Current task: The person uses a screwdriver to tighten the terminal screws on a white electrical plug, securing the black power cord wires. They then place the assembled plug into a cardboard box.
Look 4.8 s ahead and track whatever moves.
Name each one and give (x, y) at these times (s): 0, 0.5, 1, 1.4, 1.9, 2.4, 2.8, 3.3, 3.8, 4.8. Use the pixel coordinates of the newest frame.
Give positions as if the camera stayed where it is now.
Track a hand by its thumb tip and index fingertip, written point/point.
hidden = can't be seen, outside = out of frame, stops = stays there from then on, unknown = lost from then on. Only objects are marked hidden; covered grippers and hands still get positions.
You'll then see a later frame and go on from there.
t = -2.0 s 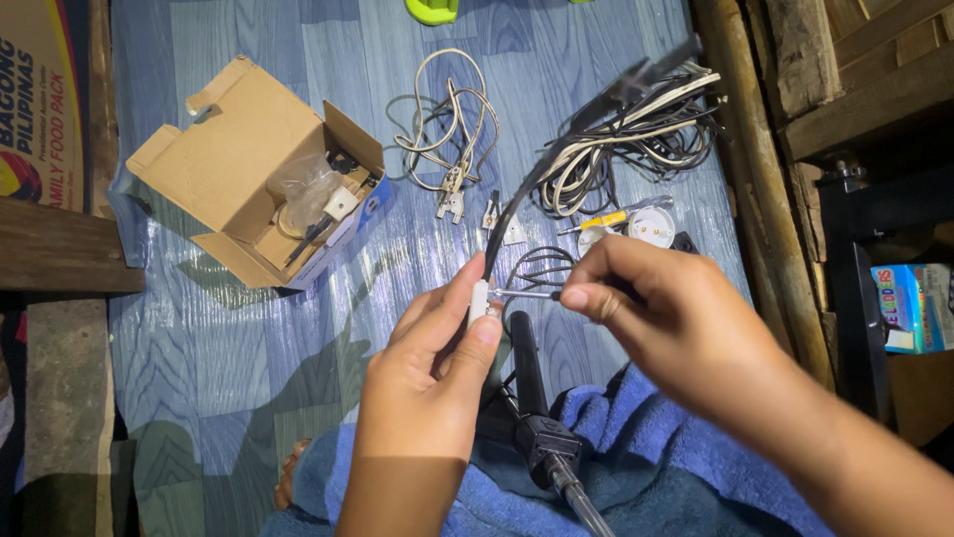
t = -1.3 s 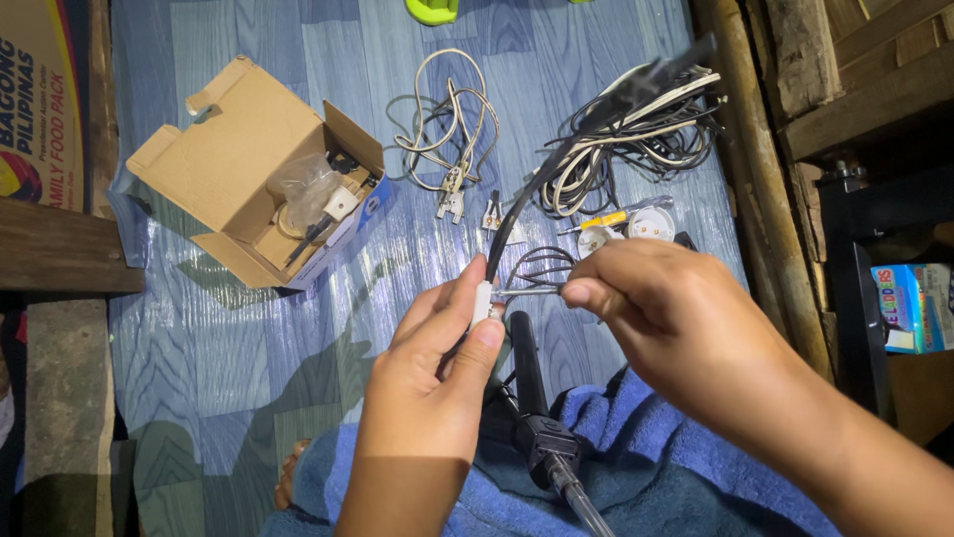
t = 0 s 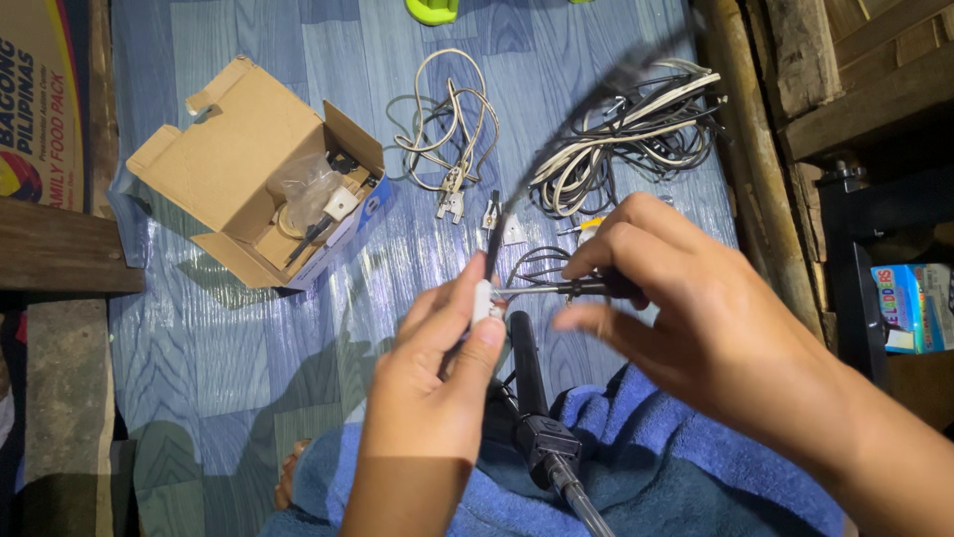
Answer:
white plug with taped black cord: (483, 301) (476, 293) (477, 300) (484, 301) (476, 292) (483, 302) (483, 303) (494, 311) (494, 313) (508, 324)
black-handled screwdriver: (569, 288) (564, 285) (568, 279) (551, 287) (559, 292) (557, 290) (570, 301) (567, 307) (560, 307) (564, 318)
left hand: (494, 321)/(480, 264) (489, 313)/(474, 250) (487, 321)/(473, 266) (494, 323)/(483, 268) (488, 317)/(476, 256) (493, 326)/(482, 268) (495, 325)/(486, 266) (504, 336)/(495, 267) (505, 337)/(493, 272) (522, 350)/(513, 271)
right hand: (567, 331)/(587, 280) (555, 317)/(570, 271) (571, 306)/(580, 254) (571, 279)/(590, 276) (568, 317)/(564, 285) (571, 305)/(581, 285) (581, 338)/(588, 291) (590, 333)/(591, 308) (579, 331)/(591, 312) (583, 337)/(580, 345)

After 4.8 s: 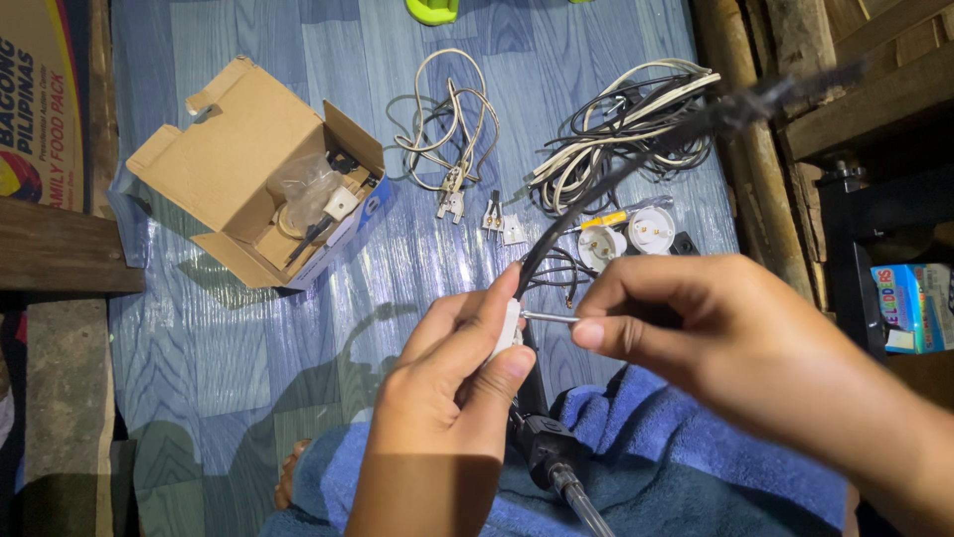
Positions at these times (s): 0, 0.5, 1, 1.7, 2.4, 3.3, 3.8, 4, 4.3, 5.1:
white plug with taped black cord: (508, 325) (367, 319) (370, 350) (424, 345) (426, 350) (418, 306) (416, 300) (408, 301) (413, 300) (401, 300)
black-handled screwdriver: (565, 319) (503, 291) (447, 314) (555, 278) (482, 327) (481, 337) (471, 341) (435, 360) (463, 355) (535, 276)
small white plug cover: hidden (460, 304) (456, 302) (490, 311) (478, 359) (454, 344) (448, 320) (447, 329) (451, 319) (428, 309)
left hand: (523, 350)/(514, 272) (369, 327)/(355, 267) (347, 352)/(354, 288) (391, 355)/(404, 291) (450, 354)/(448, 320) (417, 351)/(404, 291) (421, 328)/(400, 286) (408, 337)/(405, 310) (415, 323)/(413, 290) (411, 339)/(384, 293)
right hand: (583, 338)/(581, 346) (502, 309)/(507, 306) (465, 307)/(460, 299) (508, 324)/(494, 296) (502, 356)/(495, 328) (504, 353)/(464, 323) (468, 381)/(457, 332) (468, 375)/(450, 338) (476, 373)/(461, 318) (512, 318)/(495, 264)

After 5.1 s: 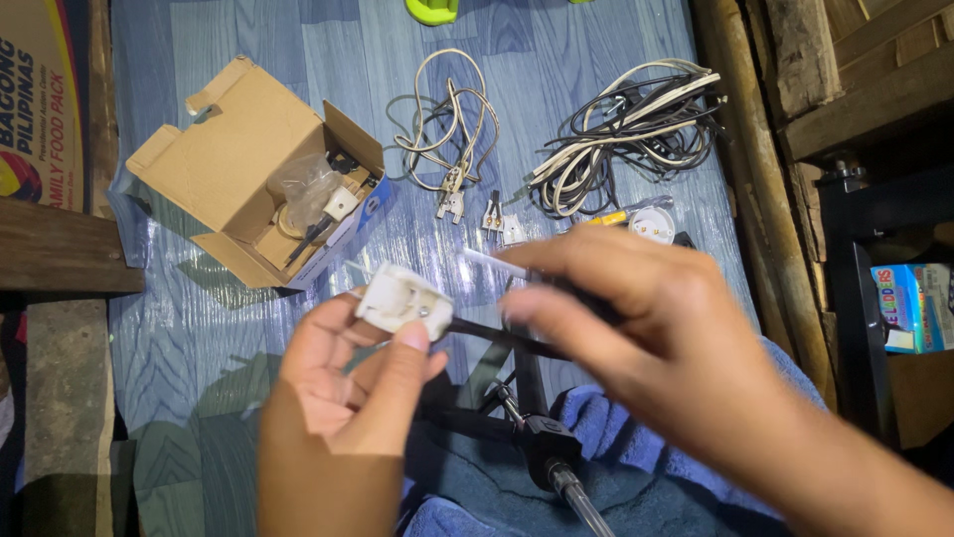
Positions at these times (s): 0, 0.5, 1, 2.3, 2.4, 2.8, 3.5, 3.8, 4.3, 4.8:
white plug with taped black cord: (401, 301) (398, 299) (407, 301) (426, 288) (429, 288) (433, 288) (428, 281) (428, 285) stops
black-handled screwdriver: (534, 277) (513, 317) (483, 320) (495, 300) (506, 299) (521, 299) (525, 291) (523, 295) (484, 304) (514, 301)
small white plug cover: (428, 310) (423, 311) (432, 313) (446, 295) (448, 295) (453, 296) (449, 289) (449, 292) stops
left hand: (411, 340)/(384, 294) (409, 336)/(366, 301) (424, 343)/(378, 305) (449, 320)/(408, 293) stops
right hand: (511, 319)/(494, 266) (574, 359)/(524, 327) (556, 364)/(507, 313) (550, 325)/(521, 291) (538, 325)/(524, 285) (531, 321)/(529, 273) (541, 315)/(523, 261) (539, 316)/(521, 262) (546, 327)/(513, 283) (537, 329)/(513, 278)

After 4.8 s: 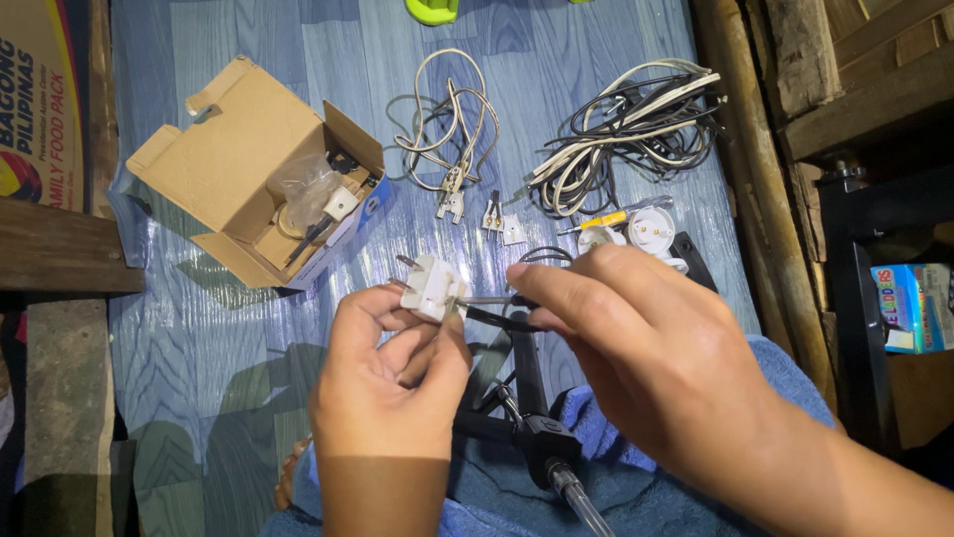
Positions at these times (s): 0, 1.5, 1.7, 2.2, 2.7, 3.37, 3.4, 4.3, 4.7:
white plug with taped black cord: (431, 288) (432, 289) (428, 291) (431, 292) (428, 300) (431, 297) (431, 298) (415, 295) (409, 303)
black-handled screwdriver: (516, 300) (504, 306) (486, 308) (488, 309) (522, 321) (504, 324) (504, 324) (483, 315) (473, 319)
small white plug cover: (452, 295) (453, 297) (448, 299) (450, 300) (449, 307) (450, 306) (450, 306) (438, 303) (433, 310)
left hand: (457, 322)/(412, 294) (457, 327)/(415, 297) (453, 326)/(405, 297) (458, 332)/(409, 296) (456, 338)/(409, 303) (456, 331)/(410, 299) (455, 330)/(409, 299) (442, 333)/(404, 282) (438, 343)/(394, 294)
right hand: (539, 328)/(516, 276) (563, 333)/(516, 288) (561, 344)/(508, 302) (571, 347)/(506, 311) (544, 349)/(533, 313) (550, 379)/(515, 325) (547, 379)/(512, 327) (558, 376)/(503, 317) (533, 366)/(498, 329)

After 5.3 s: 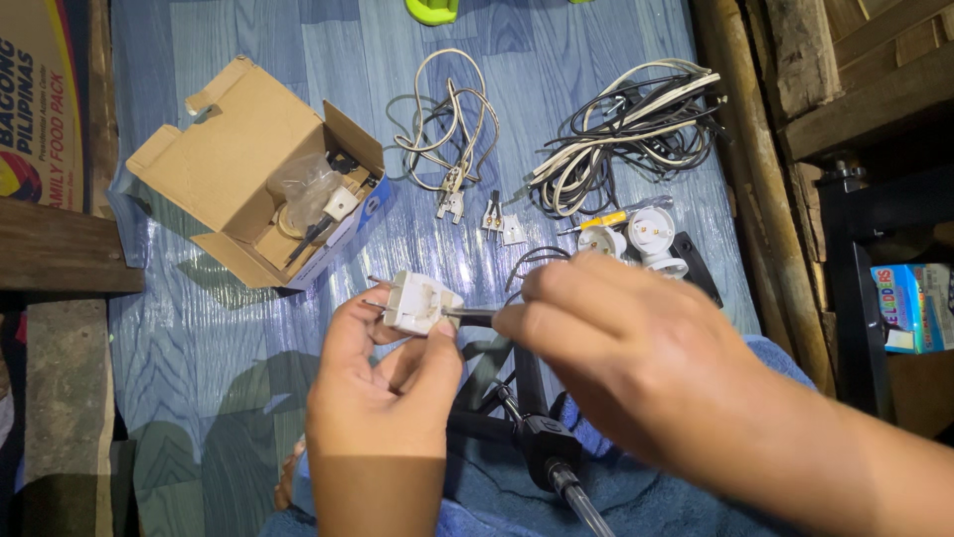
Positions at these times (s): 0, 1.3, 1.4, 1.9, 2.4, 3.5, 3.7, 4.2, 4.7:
white plug with taped black cord: (419, 304) (422, 302) (420, 303) (426, 312) (340, 220) (322, 164) stops
black-handled screwdriver: (483, 313) (483, 311) (483, 313) (488, 322) (525, 284) (574, 208) (581, 212) (577, 214) (550, 266)
open white plug with short black wire stub: (492, 213) (492, 213) (492, 213) (492, 213) (492, 213) (492, 213) (494, 212) (483, 230) (513, 260)
left hand: (442, 333)/(408, 297) (451, 331)/(402, 289) (451, 332)/(403, 289) (456, 346)/(408, 303) (383, 298)/(331, 189) (446, 190)/(455, 170) (491, 217)/(471, 198) (481, 245)/(469, 232) (516, 278)/(505, 260)
right hand: (547, 361)/(503, 320) (560, 351)/(514, 317) (544, 346)/(514, 319) (537, 368)/(513, 337) (560, 294)/(548, 285) (586, 216)/(581, 205) (593, 224)/(587, 209) (589, 229)/(581, 208) (552, 269)/(544, 259)

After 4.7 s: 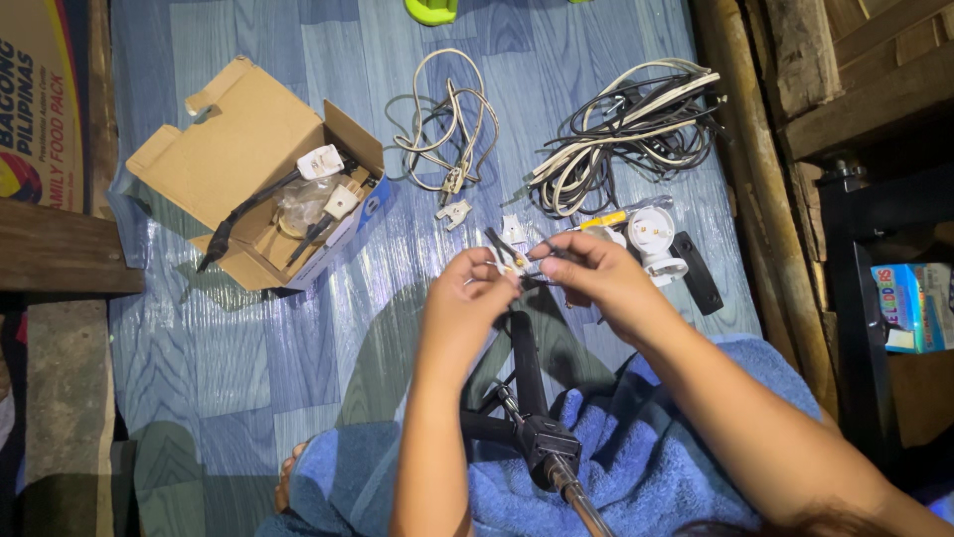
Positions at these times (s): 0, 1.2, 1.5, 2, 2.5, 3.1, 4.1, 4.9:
black-handled screwdriver: (547, 265) (573, 289) (570, 291) (569, 291) (561, 282) (561, 271) (559, 282) (553, 281)
open white plug with short black wire stub: (508, 260) (503, 284) (502, 269) (501, 265) (497, 272) (502, 267) (496, 271) (496, 274)
left hand: (513, 278)/(502, 260) (498, 284)/(490, 264) (492, 284)/(480, 273) (502, 284)/(490, 257) (500, 293)/(489, 265) (499, 288)/(493, 266) (496, 292)/(484, 260) (497, 298)/(488, 273)
right hand: (550, 269)/(541, 259) (558, 298)/(549, 283) (568, 303)/(556, 283) (562, 304)/(550, 284) (558, 300)/(550, 270) (559, 285)/(566, 263) (563, 296)/(564, 270) (566, 288)/(570, 274)

